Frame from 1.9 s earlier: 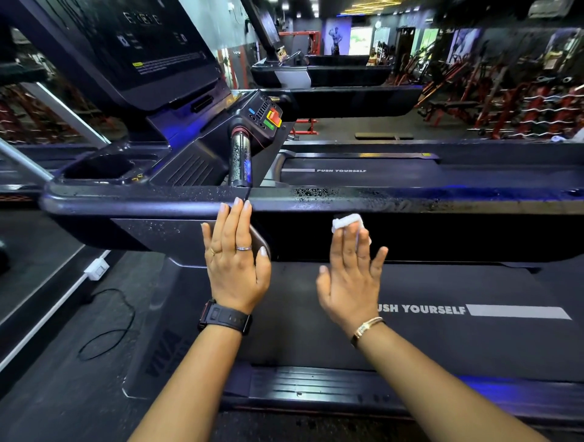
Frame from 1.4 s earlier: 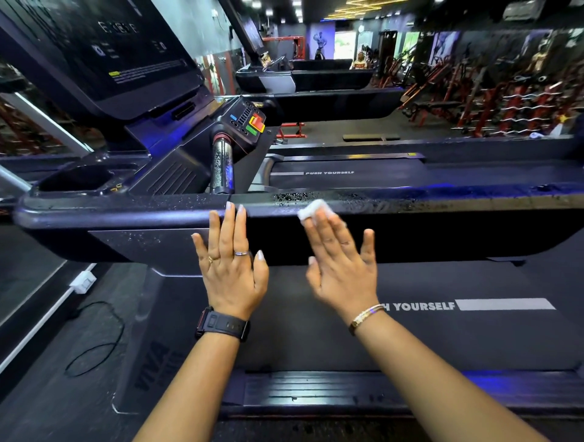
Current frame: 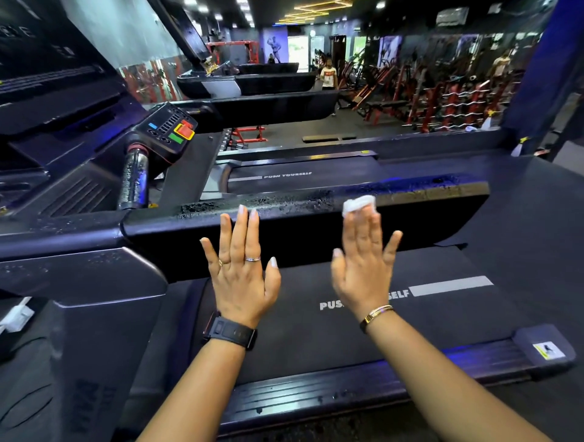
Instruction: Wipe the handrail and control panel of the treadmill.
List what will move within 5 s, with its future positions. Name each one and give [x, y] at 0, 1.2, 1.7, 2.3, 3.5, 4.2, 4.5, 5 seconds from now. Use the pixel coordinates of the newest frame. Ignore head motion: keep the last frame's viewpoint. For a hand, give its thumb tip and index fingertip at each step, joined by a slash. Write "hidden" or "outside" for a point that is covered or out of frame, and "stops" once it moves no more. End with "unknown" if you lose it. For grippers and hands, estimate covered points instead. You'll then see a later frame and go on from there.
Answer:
small white cleaning wipe: [360, 205] [290, 223] [161, 241] [127, 233] [76, 280] [20, 259] [34, 256] [91, 221]
left hand: [268, 251]/[246, 210] [212, 263]/[194, 221] [118, 276]/[83, 234] [24, 286]/outside outside outside outside outside
right hand: [339, 249]/[359, 210] [255, 267]/[278, 223] [148, 288]/[149, 246] [112, 277]/[111, 234] [71, 316]/[56, 282] [11, 312]/outside [28, 302]/[6, 258] [88, 262]/[92, 222]

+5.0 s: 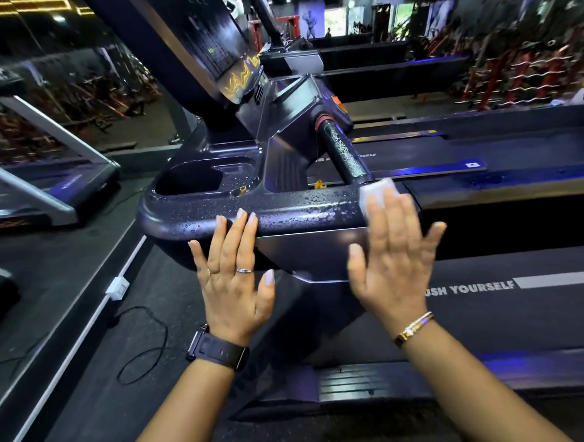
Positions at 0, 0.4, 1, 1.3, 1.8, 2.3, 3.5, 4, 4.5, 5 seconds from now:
small white cleaning wipe: [377, 192] [355, 237] [268, 239] [268, 253] [247, 250] [211, 224] [141, 188] [163, 194] [227, 196] [204, 243]
left hand: [267, 257]/[244, 213] [269, 256]/[251, 211] [205, 256]/[171, 215] [177, 257]/[139, 217] [163, 243]/[131, 196] [151, 246]/[135, 194] [106, 211]/[156, 180] [106, 211]/[157, 176] [123, 210]/[172, 183] [142, 202]/[174, 186]
right hand: [362, 237]/[387, 193] [310, 278]/[339, 239] [238, 276]/[248, 239] [241, 282]/[254, 254] [223, 273]/[236, 247] [193, 261]/[197, 230] [144, 229]/[146, 188] [145, 229]/[168, 193] [205, 213]/[243, 192] [195, 267]/[193, 239]

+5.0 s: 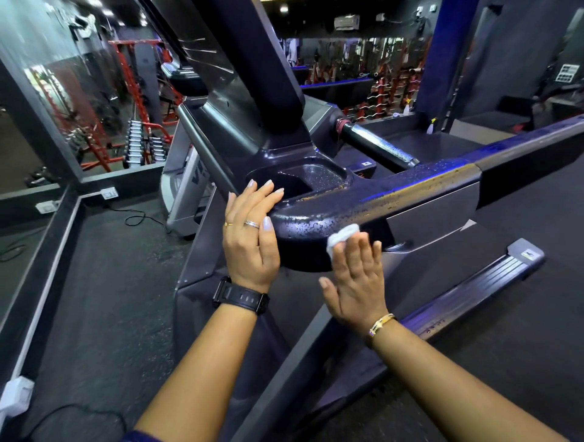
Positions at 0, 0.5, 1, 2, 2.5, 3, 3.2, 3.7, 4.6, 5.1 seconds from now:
small white cleaning wipe: [342, 237] [286, 241] [351, 186] [300, 217] [338, 188] [337, 220] [351, 191] [319, 257] [325, 187] [312, 187]
left hand: [258, 213]/[273, 192] [253, 216]/[271, 193] [255, 214]/[269, 193] [254, 213]/[267, 189] [254, 216]/[266, 190] [253, 217]/[266, 191] [253, 217]/[266, 191] [252, 222]/[270, 192] [259, 213]/[269, 190] [267, 203]/[279, 180]
right hand: [321, 269]/[341, 233] [291, 276]/[279, 245] [352, 196]/[352, 179] [315, 217]/[293, 203] [347, 204]/[341, 184] [332, 248]/[350, 205] [342, 216]/[352, 185] [311, 280]/[311, 251] [312, 218]/[317, 188] [318, 193]/[321, 195]

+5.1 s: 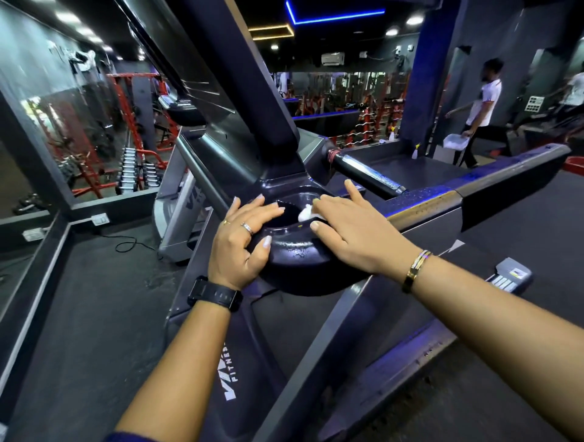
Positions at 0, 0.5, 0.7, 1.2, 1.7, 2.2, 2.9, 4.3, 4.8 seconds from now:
small white cleaning wipe: [308, 213] [285, 194] [297, 192] [321, 188] [263, 187] [294, 178] [293, 238] [310, 233] [321, 234]
left hand: [267, 229]/[277, 207] [260, 226]/[275, 212] [259, 225]/[273, 211] [257, 226]/[274, 212] [254, 225]/[267, 202] [251, 224]/[265, 200] [252, 227]/[266, 202] [289, 233]/[292, 206] [289, 236]/[294, 210]
right hand: [314, 219]/[317, 221] [296, 206]/[287, 199] [302, 200]/[301, 209] [333, 204]/[327, 194] [277, 201]/[260, 185] [303, 197]/[293, 174] [311, 246]/[304, 233] [336, 253]/[328, 221] [339, 262]/[326, 228]

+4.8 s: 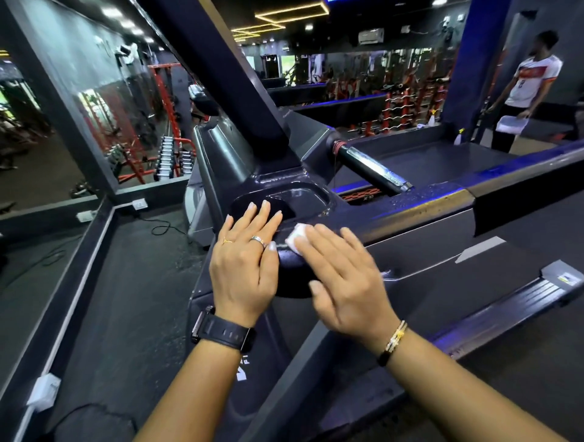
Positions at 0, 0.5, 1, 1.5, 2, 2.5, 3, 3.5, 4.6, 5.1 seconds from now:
small white cleaning wipe: [298, 237] [291, 224] [336, 202] [372, 200] [400, 197] [386, 204] [386, 200] [417, 184] [447, 176] [482, 165]
left hand: [266, 238]/[277, 210] [272, 237]/[275, 211] [287, 235]/[282, 209] [312, 231]/[297, 208] [318, 226]/[303, 205] [336, 221]/[315, 203] [363, 212]/[339, 202] [389, 206]/[364, 195] [428, 191]/[404, 181] [441, 188]/[415, 178]
right hand: [315, 268]/[305, 231] [303, 261]/[295, 223] [333, 229]/[333, 201] [373, 222]/[368, 196] [407, 223]/[405, 191] [408, 233]/[393, 197] [399, 237]/[387, 199] [421, 209]/[412, 185] [458, 198]/[445, 175] [484, 191]/[473, 167]

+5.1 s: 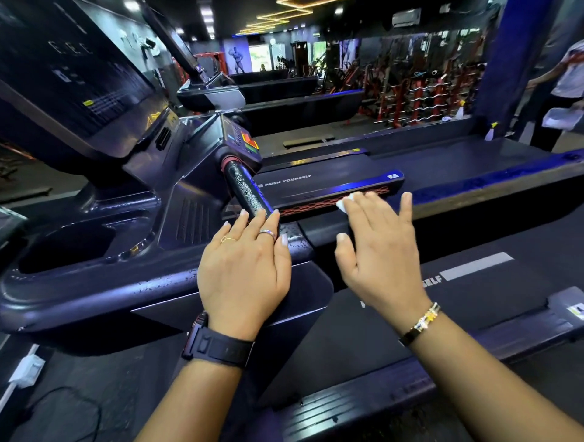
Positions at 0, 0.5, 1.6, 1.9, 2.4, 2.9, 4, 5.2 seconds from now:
small white cleaning wipe: [347, 202] [364, 200] [367, 199] [396, 205] [388, 203] [401, 198] [460, 178] [505, 178]
left hand: [275, 233]/[267, 213] [289, 231]/[279, 212] [317, 228]/[309, 206] [333, 219]/[317, 203] [343, 215]/[322, 204] [360, 209]/[335, 203] [411, 198]/[385, 190] [465, 186]/[435, 177]
right hand: [339, 238]/[343, 203] [366, 223]/[364, 198] [360, 223]/[363, 196] [404, 232]/[401, 194] [407, 226]/[396, 192] [411, 228]/[400, 191] [469, 205]/[458, 176] [527, 201]/[510, 168]

